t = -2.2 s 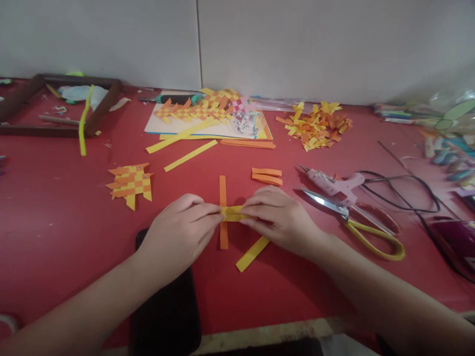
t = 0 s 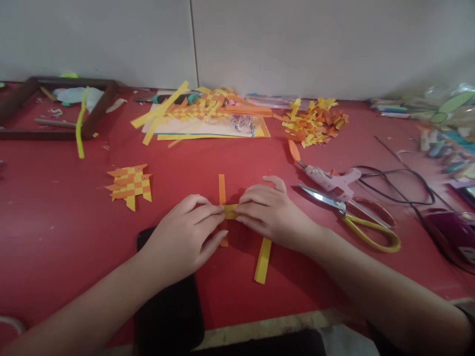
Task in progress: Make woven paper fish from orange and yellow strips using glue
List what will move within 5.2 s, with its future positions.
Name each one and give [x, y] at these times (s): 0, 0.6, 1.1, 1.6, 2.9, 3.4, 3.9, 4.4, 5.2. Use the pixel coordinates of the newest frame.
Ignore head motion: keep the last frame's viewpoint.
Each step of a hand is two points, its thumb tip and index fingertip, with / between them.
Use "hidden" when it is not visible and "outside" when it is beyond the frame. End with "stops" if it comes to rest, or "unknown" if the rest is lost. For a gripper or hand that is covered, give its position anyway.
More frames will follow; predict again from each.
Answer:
pink glue gun: [331, 181] [331, 181] [331, 181] [331, 181] [331, 181] [320, 180] [304, 191] [275, 210] [270, 212]
left hand: [224, 229]/[228, 215] [223, 227]/[229, 216] [218, 226]/[228, 215] [225, 236]/[229, 216] [224, 240]/[229, 218] [221, 227]/[229, 222] [213, 229]/[229, 217] [211, 227]/[228, 220] [208, 218]/[222, 214]
right hand: [238, 214]/[236, 213] [240, 210]/[240, 215] [246, 211]/[238, 216] [243, 215]/[238, 216] [309, 171]/[292, 167] [342, 181]/[317, 173] unknown

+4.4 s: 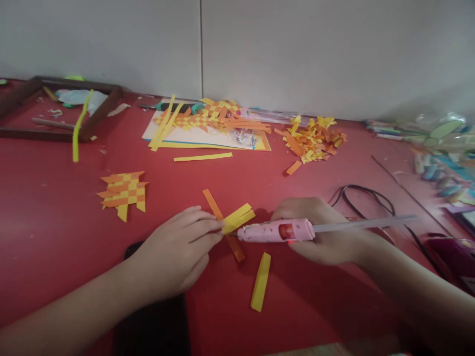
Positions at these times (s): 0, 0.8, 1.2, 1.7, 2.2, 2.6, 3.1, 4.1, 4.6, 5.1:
pink glue gun: [276, 231] [271, 232] [269, 231] [267, 234] [309, 208] [331, 193] stops
folded yellow paper strip: [260, 282] [260, 282] [260, 282] [260, 282] [260, 282] [260, 282] [259, 286] [235, 288] [233, 254] [246, 247]
left hand: [207, 244]/[225, 237] [204, 235]/[220, 230] [211, 245]/[227, 232] [212, 245]/[227, 234] [209, 244]/[226, 234] [209, 241]/[226, 234] [207, 238]/[224, 234] [232, 256]/[224, 263] [223, 245]/[216, 249] [220, 246]/[213, 257]
right hand: [283, 232]/[285, 238] [285, 232]/[302, 237] [286, 229]/[303, 234] [282, 230]/[300, 236] unknown

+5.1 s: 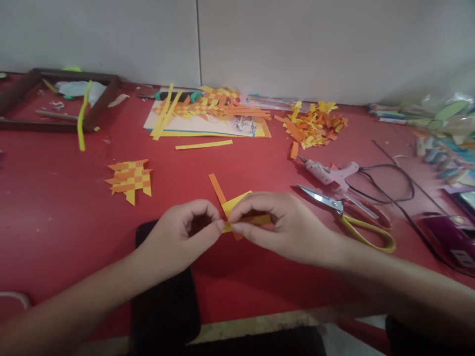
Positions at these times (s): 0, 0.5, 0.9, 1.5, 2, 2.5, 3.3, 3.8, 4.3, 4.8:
folded yellow paper strip: [246, 222] [227, 222] [227, 221] [236, 212] [233, 216] [232, 216] [232, 216] [233, 216] stops
left hand: [222, 222]/[216, 232] [221, 216]/[215, 227] [222, 217]/[216, 228] [214, 218]/[217, 217] [216, 225]/[227, 217] [214, 224]/[226, 218] [212, 227]/[230, 223] [209, 225]/[228, 219] [203, 223]/[228, 222] [209, 225]/[229, 224]
right hand: [235, 225]/[231, 225] [240, 226]/[234, 229] [238, 229]/[234, 230] [246, 215]/[240, 215] [241, 219]/[236, 222] [241, 219]/[237, 222] [242, 220]/[238, 221] [242, 219]/[240, 220] [242, 220]/[240, 222] [245, 225]/[239, 221]

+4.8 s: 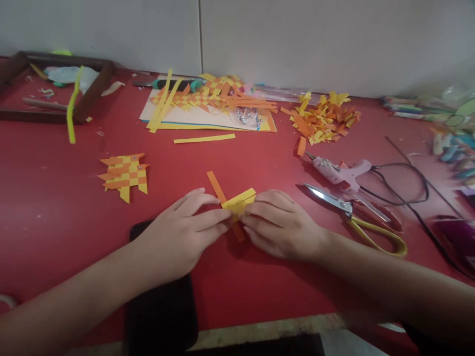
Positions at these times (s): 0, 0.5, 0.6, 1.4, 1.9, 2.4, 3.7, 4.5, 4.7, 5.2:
orange and yellow strip weave: [235, 206] [236, 205] [236, 205] [233, 203] [237, 214] [240, 213] [240, 215] [241, 218] [242, 221] [243, 222]
folded orange paper strip: [301, 146] [301, 146] [301, 146] [301, 146] [301, 146] hidden [240, 151] [217, 151] stops
folded orange paper strip: hidden hidden hidden hidden hidden hidden hidden [263, 125] [225, 164] [225, 164]
left hand: [209, 226]/[230, 224] [209, 229]/[233, 224] [210, 230]/[233, 225] [201, 220]/[230, 219] [212, 218]/[214, 190] [218, 220]/[230, 201] [225, 234]/[236, 216] [229, 240]/[240, 224] stops
right hand: [247, 226]/[241, 222] [252, 227]/[243, 219] [252, 220]/[246, 217] [241, 218]/[239, 219] [245, 202]/[246, 197] [294, 149]/[293, 155] [242, 181]/[236, 163] [261, 137]/[261, 133] [238, 147]/[233, 145] [245, 108]/[244, 99]

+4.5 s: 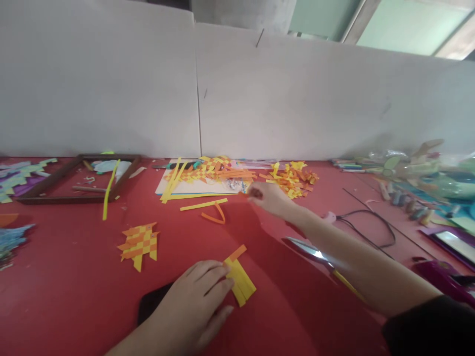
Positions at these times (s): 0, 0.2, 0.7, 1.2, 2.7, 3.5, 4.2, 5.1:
folded orange paper strip: [246, 194] [221, 226] [221, 226] [221, 226] [221, 226] [221, 226] [221, 226] [222, 232]
bunch of long orange strips: [237, 175] [237, 175] [231, 173] [235, 172] [249, 217] stops
pair of long orange strips: hidden hidden hidden hidden [236, 171] [243, 184] [251, 198] [257, 203]
left hand: [229, 305]/[237, 285] [230, 305]/[239, 286] [228, 306]/[237, 287] [227, 306]/[238, 287] [226, 303]/[236, 286] [225, 304]/[236, 288] [224, 294]/[234, 276] [214, 250]/[214, 232]
right hand: [247, 200]/[248, 196] [231, 209]/[227, 208] [233, 177]/[232, 171] stops

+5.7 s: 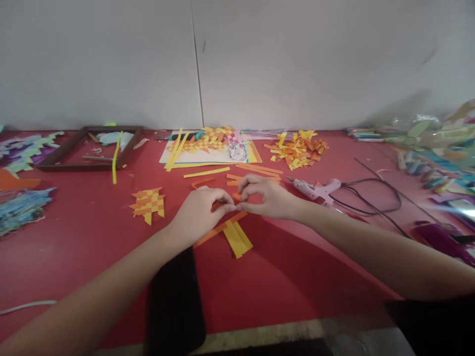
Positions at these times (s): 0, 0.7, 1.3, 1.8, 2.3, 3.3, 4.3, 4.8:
orange and yellow strip weave: [235, 235] [247, 244] [248, 242] [248, 239] [251, 244] [252, 241] [252, 232] [246, 231]
left hand: [233, 204]/[230, 209] [249, 278]/[239, 239] [241, 256]/[244, 242] [242, 255]/[246, 243] [244, 258]/[247, 249] [251, 278]/[249, 245] [252, 274]/[248, 229] [255, 283]/[240, 233]
right hand: [237, 206]/[243, 208] [249, 218]/[246, 218] [257, 263]/[248, 238] [253, 232]/[249, 230] [253, 228]/[242, 216] [251, 223]/[247, 195] [254, 244]/[253, 251] [249, 247]/[243, 233]

